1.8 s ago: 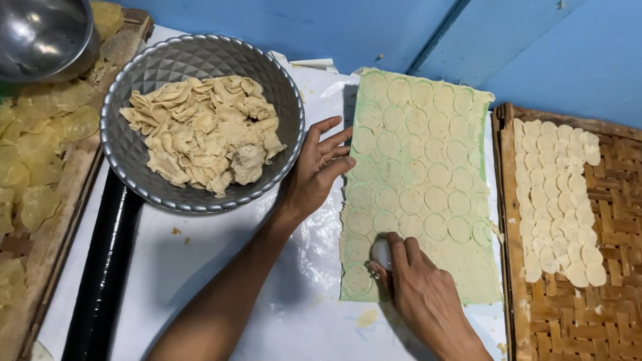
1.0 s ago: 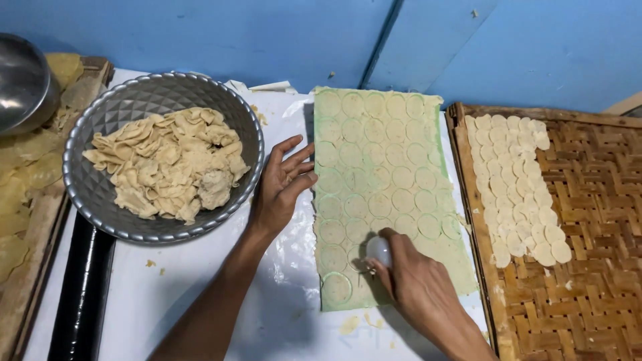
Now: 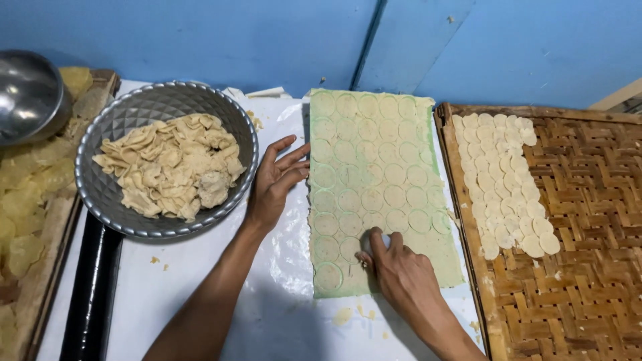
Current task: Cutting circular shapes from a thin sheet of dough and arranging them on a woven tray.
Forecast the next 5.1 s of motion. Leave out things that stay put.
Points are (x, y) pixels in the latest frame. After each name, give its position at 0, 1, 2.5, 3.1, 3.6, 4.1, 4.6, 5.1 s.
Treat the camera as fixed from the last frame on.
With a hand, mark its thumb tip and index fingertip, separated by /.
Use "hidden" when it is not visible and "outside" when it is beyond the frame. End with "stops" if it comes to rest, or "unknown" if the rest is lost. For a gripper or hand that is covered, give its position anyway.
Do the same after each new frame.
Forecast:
small white round cutter: (375, 246) (414, 245) (421, 252) (413, 247) (443, 253) (432, 254) (422, 324) (409, 294)
left hand: (304, 170)/(297, 140) (311, 167)/(305, 151) (303, 166)/(286, 153) (302, 168)/(285, 154) (300, 168)/(285, 155) (298, 170)/(279, 158) (298, 167)/(288, 154) (307, 176)/(301, 142)
right hand: (361, 256)/(375, 240) (407, 249)/(420, 231) (414, 257)/(426, 239) (401, 253)/(417, 242) (438, 260)/(448, 243) (423, 258)/(441, 248) (419, 326)/(419, 302) (399, 303)/(409, 278)

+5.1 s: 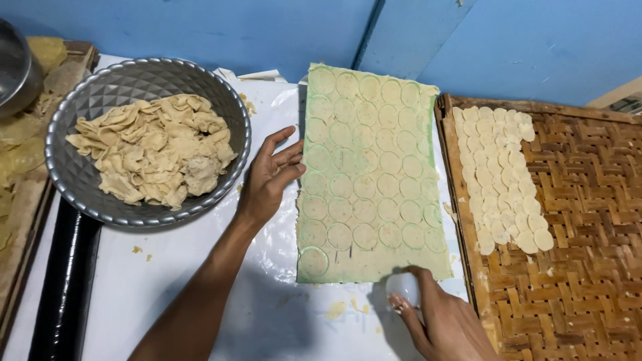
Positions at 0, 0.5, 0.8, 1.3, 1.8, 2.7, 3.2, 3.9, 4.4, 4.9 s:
small white round cutter: (402, 290) (337, 266) (337, 264) (374, 271) (365, 270) (401, 273) (357, 277) (338, 266) (376, 260) (400, 274)
right hand: (392, 299)/(403, 273) (325, 274)/(344, 252) (324, 273)/(342, 250) (366, 282)/(378, 255) (356, 278)/(371, 251) (391, 284)/(404, 256) (348, 290)/(359, 258) (327, 278)/(347, 252) (371, 269)/(382, 246) (392, 286)/(401, 257)

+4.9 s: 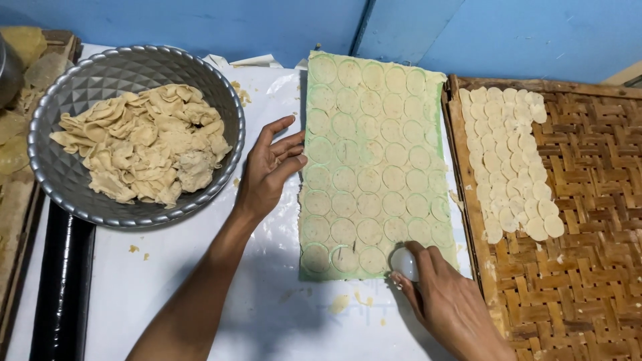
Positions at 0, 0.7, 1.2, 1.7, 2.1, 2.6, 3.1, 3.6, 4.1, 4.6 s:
green board with dough sheet: (376, 166) (376, 166) (376, 166) (376, 166) (376, 166) (376, 166) (371, 188) (349, 194) (377, 192) (397, 198)
small white round cutter: (404, 264) (394, 258) (427, 260) (419, 256) (459, 261) (440, 266) (439, 271) (470, 251) hidden hidden
left hand: (302, 158)/(294, 120) (301, 158)/(293, 122) (302, 156)/(293, 120) (300, 157)/(294, 120) (301, 156)/(293, 121) (302, 159)/(293, 122) (300, 153)/(301, 151) (264, 182)/(263, 167) (267, 179)/(273, 156) (330, 184)/(332, 190)
right hand: (397, 276)/(405, 246) (382, 267)/(400, 247) (420, 268)/(432, 243) (406, 265)/(422, 246) (450, 267)/(463, 247) (429, 271)/(449, 257) (431, 279)/(444, 260) (466, 260)/(469, 233) (462, 216)/(448, 193) (505, 264)/(502, 241)

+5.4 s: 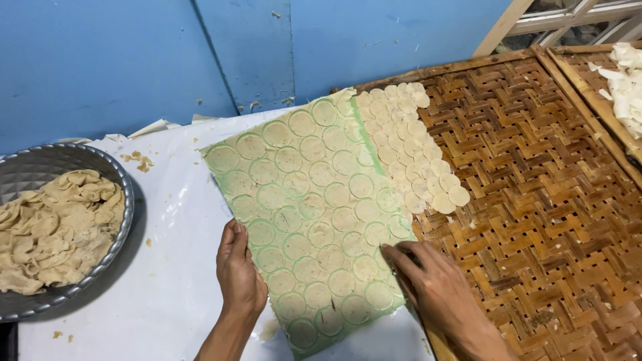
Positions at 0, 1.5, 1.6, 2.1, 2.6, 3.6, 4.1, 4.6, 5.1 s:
green board with dough sheet: (309, 218) (313, 221) (315, 221) (319, 218) (323, 221) (328, 204) stops
round dough disc: (366, 268) (366, 268) (366, 268) (421, 132) (428, 110) (445, 113) stops
round dough disc: (361, 186) (361, 186) (361, 186) (361, 186) (361, 186) (361, 186) (375, 176) (390, 165) (441, 123)
left hand: (242, 226)/(243, 231) (244, 227)/(246, 229) (243, 227)/(246, 232) (243, 226)/(248, 227) (244, 225)/(251, 225) (250, 195)/(252, 201) (254, 194)/(259, 199) (253, 194)/(260, 199) (256, 196)/(258, 203)
right hand: (396, 270)/(384, 245) (387, 269)/(387, 260) (390, 269)/(386, 260) (424, 136)/(421, 126) (428, 111)/(428, 102) (375, 181)/(367, 165) (379, 176)/(374, 174) (398, 164)/(393, 155) (439, 127)/(437, 116)

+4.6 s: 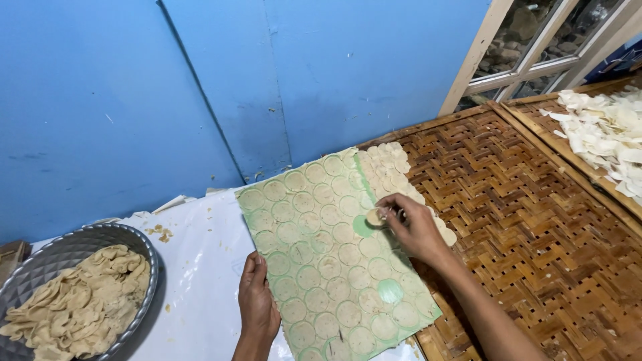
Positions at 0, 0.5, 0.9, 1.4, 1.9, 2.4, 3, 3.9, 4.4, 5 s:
round dough disc: (376, 217) (418, 174) (417, 176) (409, 195) stops
round dough disc: (371, 247) (371, 247) (371, 247) (371, 247) (369, 248) (374, 247) (422, 184) (422, 183) (421, 183) (422, 201)
right hand: (387, 214)/(381, 207) (420, 177)/(416, 168) (420, 174)/(418, 165) (379, 232)/(373, 225) (378, 247)/(380, 248) (382, 245)/(378, 243) (424, 187)/(425, 176) (428, 183)/(426, 174) (426, 181)/(424, 174) (421, 190)/(431, 174)

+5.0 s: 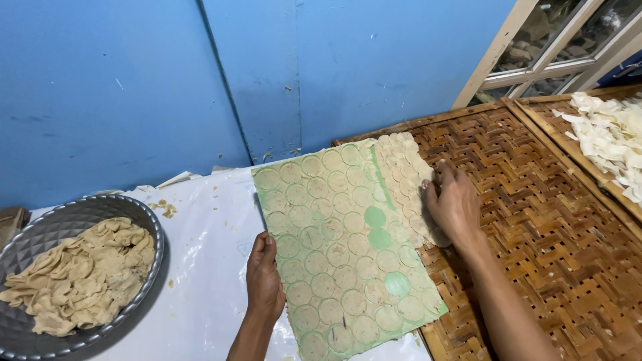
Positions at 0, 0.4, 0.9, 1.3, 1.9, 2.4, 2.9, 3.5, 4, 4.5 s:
round dough disc: (432, 192) (433, 205) (433, 205) (433, 205) (433, 205) hidden hidden hidden hidden hidden
round dough disc: (387, 261) (387, 261) (387, 261) (387, 261) (387, 266) (414, 216) (437, 183) stops
right hand: (431, 182)/(442, 166) (394, 250)/(385, 241) (393, 262)/(391, 255) (392, 265)/(384, 252) (390, 265)/(386, 256) (424, 216)/(420, 208) (438, 182)/(438, 177) (438, 183)/(442, 171) (428, 221)/(430, 198) (416, 246)/(413, 232)

